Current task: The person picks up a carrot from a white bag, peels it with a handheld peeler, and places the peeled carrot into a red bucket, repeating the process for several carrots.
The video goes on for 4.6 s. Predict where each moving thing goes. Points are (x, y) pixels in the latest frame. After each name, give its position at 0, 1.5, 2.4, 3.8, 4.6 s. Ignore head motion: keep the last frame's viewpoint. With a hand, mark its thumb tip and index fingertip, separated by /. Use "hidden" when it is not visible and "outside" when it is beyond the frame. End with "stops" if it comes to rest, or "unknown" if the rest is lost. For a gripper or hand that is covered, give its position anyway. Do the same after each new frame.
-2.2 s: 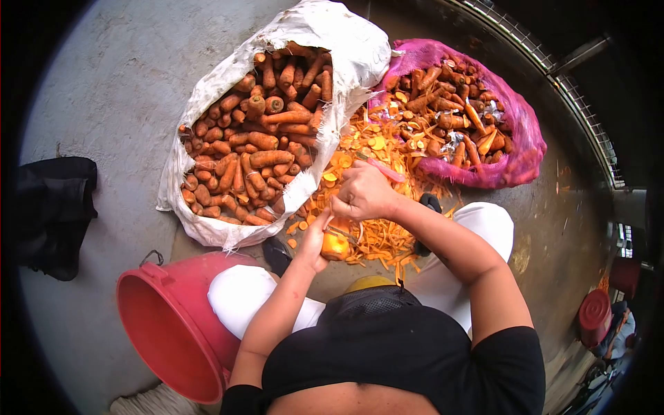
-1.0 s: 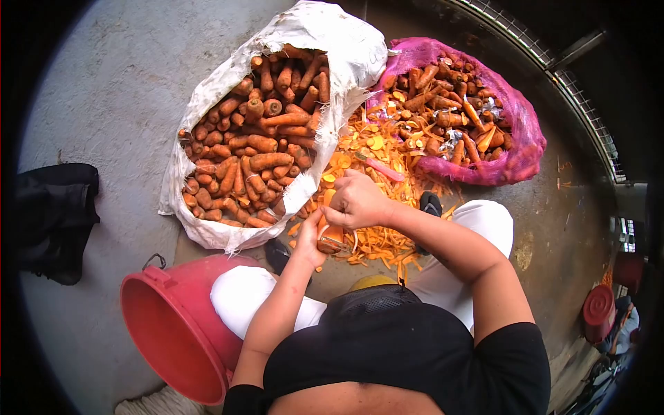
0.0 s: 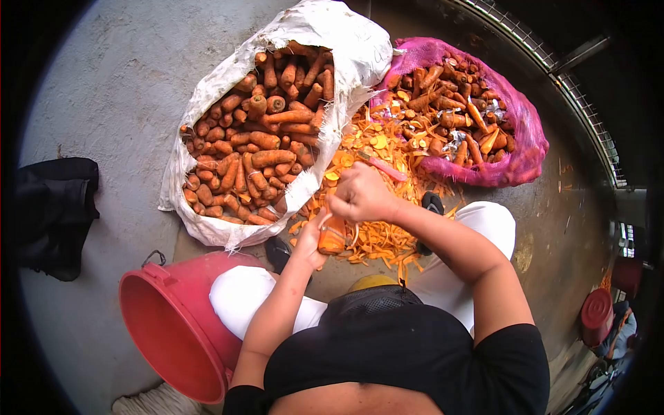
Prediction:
tapered peeled carrot: (332, 234) (346, 230) (342, 229) (336, 223) (336, 232)
metal handheld peeler: (337, 223) (370, 165) (354, 190) (347, 188) (342, 220)
left hand: (321, 206)/(338, 209) (337, 211)/(355, 218) (334, 207)/(355, 213) (322, 203)/(343, 208) (325, 201)/(344, 204)
right hand: (333, 196)/(347, 203) (372, 143)/(384, 157) (354, 162)/(366, 173) (350, 161)/(358, 172) (336, 193)/(350, 200)

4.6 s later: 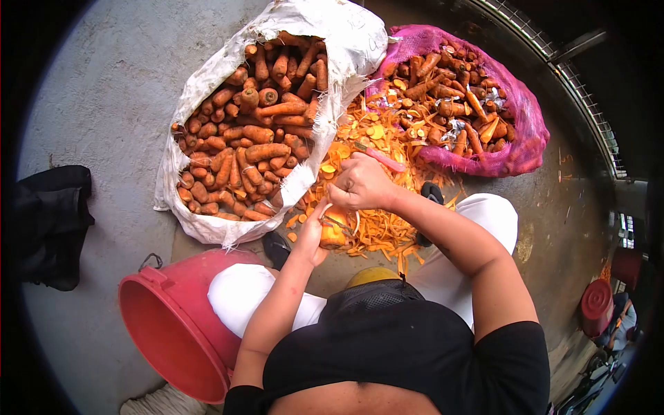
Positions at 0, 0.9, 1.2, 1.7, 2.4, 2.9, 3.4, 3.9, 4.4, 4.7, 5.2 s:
tapered peeled carrot: (333, 228) (334, 230) (340, 219) (331, 229) (328, 210) (298, 205) (304, 209) (348, 262) (330, 245) (326, 231) (317, 230)
metal handheld peeler: (339, 217) (338, 225) (366, 160) (334, 224) (373, 153) (376, 160) (364, 176) (400, 200) (391, 236) (378, 247) (378, 248)
pink-handled knife: (378, 157) (378, 157) (378, 157) (378, 157) (378, 157) (367, 153) (353, 172) (388, 246) (364, 281) (340, 286) (347, 282)
left hand: (321, 197)/(340, 199) (323, 201)/(345, 206) (326, 201)/(350, 208) (318, 197)/(339, 200) (312, 195)/(338, 198) (299, 201)/(301, 195) (310, 218)/(296, 202) (336, 310)/(342, 230) (337, 263)/(327, 239) (325, 243)/(313, 228) (320, 253)/(311, 228)
right hand: (332, 189)/(347, 195) (329, 196)/(344, 201) (366, 134)/(378, 146) (329, 197)/(347, 203) (370, 157)/(392, 166) (383, 169)/(390, 162) (360, 173)/(359, 180) (374, 223)/(368, 211) (374, 247)/(370, 232) (362, 251)/(358, 242) (363, 249)/(364, 250)

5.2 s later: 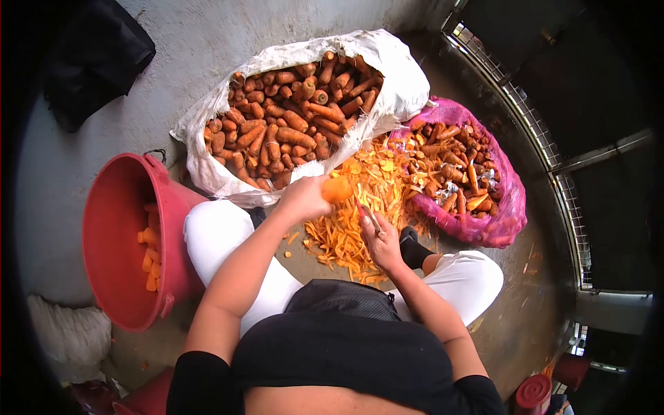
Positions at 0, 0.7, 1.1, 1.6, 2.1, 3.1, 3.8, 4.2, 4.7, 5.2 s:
tapered peeled carrot: (333, 190) (331, 192) (330, 186) (331, 190) (334, 189) (335, 196) (328, 211) (330, 210) (335, 213) (333, 195)
metal handheld peeler: (375, 224) (367, 220) (364, 215) (366, 215) (367, 218) (371, 218) (380, 226) (381, 220) (372, 213) (387, 206)
pink-handled knife: (362, 211) (356, 208) (353, 207) (353, 207) (357, 209) (365, 208) (370, 211) (371, 204) (366, 203) (391, 198)
left hand: (327, 208)/(327, 188) (326, 207)/(326, 186) (320, 198)/(319, 180) (328, 206)/(323, 187) (326, 205)/(323, 189) (336, 216)/(332, 206) (331, 225)/(335, 220) (334, 222)/(338, 220) (326, 228)/(337, 226) (348, 205)/(343, 190)
right hand: (363, 219)/(361, 224) (357, 218)/(356, 224) (357, 212)/(350, 207) (356, 214)/(351, 209) (358, 215)/(354, 216) (363, 217)/(361, 222) (366, 225)/(364, 221) (370, 218)/(368, 218) (369, 219)/(369, 216) (380, 203)/(379, 204)

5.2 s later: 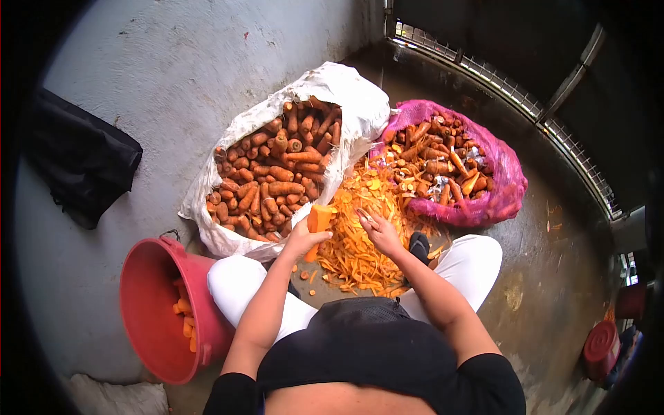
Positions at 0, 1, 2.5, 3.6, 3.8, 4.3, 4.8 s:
tapered peeled carrot: (316, 227) (316, 232) (313, 242) (318, 232) (320, 233) (318, 224) (160, 255)
metal handheld peeler: (369, 221) (360, 272) (361, 250) (371, 254) (372, 253) (372, 227) (363, 241)
pink-handled knife: (360, 214) (338, 251) (338, 233) (352, 238) (351, 237) (363, 224) (355, 241)
left hand: (330, 232)/(325, 220) (332, 242)/(318, 229) (320, 259)/(327, 246) (319, 241)/(308, 229) (316, 242)/(309, 231) (325, 237)/(309, 222) (175, 247)/(149, 240)
right hand: (361, 221)/(363, 222) (351, 267)/(357, 260) (356, 250)/(360, 246) (356, 252)/(356, 249) (354, 253)/(354, 248) (369, 231)/(368, 232) (359, 242)/(368, 256)

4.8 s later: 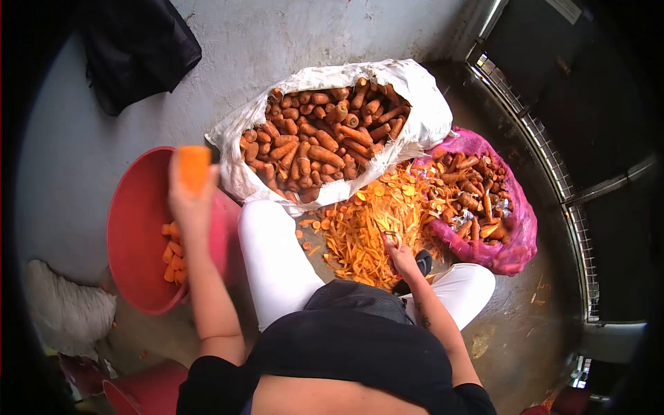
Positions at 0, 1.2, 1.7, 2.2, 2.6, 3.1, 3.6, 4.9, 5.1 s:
thick carrot: (326, 140) (326, 140) (326, 140) (325, 137) (325, 140) (336, 126) (363, 178) (367, 187) (368, 187)
metal handheld peeler: (391, 240) (387, 202) (391, 208) (401, 210) (401, 212) (408, 196) (405, 203) (396, 216) (398, 212)
pink-handled knife: (384, 237) (379, 201) (384, 208) (393, 211) (395, 213) (401, 192) (397, 193) (387, 204) (388, 201)
left hand: (215, 169)/(187, 149) (296, 166)/(288, 162) (320, 165)/(311, 159) (335, 139)/(321, 144) (337, 138)/(323, 143) (332, 115)/(347, 120) (366, 187)/(364, 162) (368, 198)/(367, 175) (369, 199)/(365, 177)
right hand: (388, 239)/(388, 255) (381, 201)/(382, 214) (383, 209)/(387, 215) (392, 210)/(399, 220) (395, 212)/(404, 221) (400, 194)/(402, 203) (397, 201)/(394, 206) (388, 212)/(384, 208) (389, 209)/(384, 210)

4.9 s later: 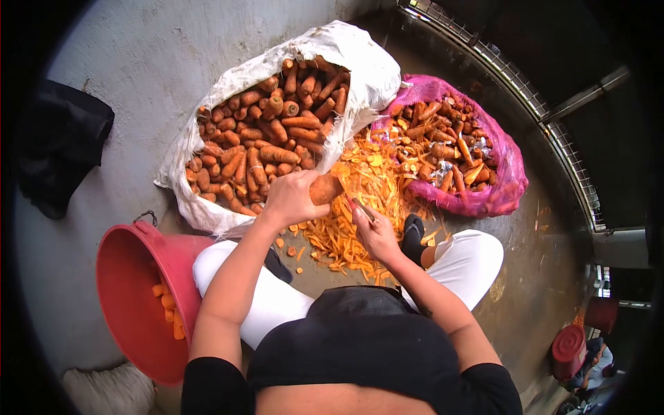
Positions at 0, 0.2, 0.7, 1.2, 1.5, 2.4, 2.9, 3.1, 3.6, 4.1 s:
thick carrot: (323, 190) (323, 189) (326, 190) (325, 193) (314, 178) (303, 165) (310, 176) (321, 190) (337, 211) (335, 218)
metal handheld peeler: (365, 212) (366, 208) (371, 206) (373, 215) (365, 230) (365, 192) (374, 170) (376, 178) (360, 202) (349, 222)
pink-handled knife: (351, 202) (350, 199) (354, 197) (357, 205) (357, 225) (365, 193) (373, 199) stops
left hand: (326, 206)/(317, 178) (327, 207)/(315, 182) (332, 207)/(320, 181) (334, 214)/(327, 197) (321, 196)/(325, 185) (300, 150)/(313, 160) (304, 153)/(321, 168) (312, 166)/(329, 179) (330, 185)/(347, 191) (333, 191)/(349, 199)
right hand: (354, 213)/(349, 207) (354, 210)/(349, 209) (357, 208)/(350, 210) (361, 213)/(363, 221) (357, 225)/(358, 222) (368, 198)/(375, 196) (372, 177)/(377, 163) (383, 173)/(373, 164) (358, 175)/(373, 188) (343, 191)/(360, 200)

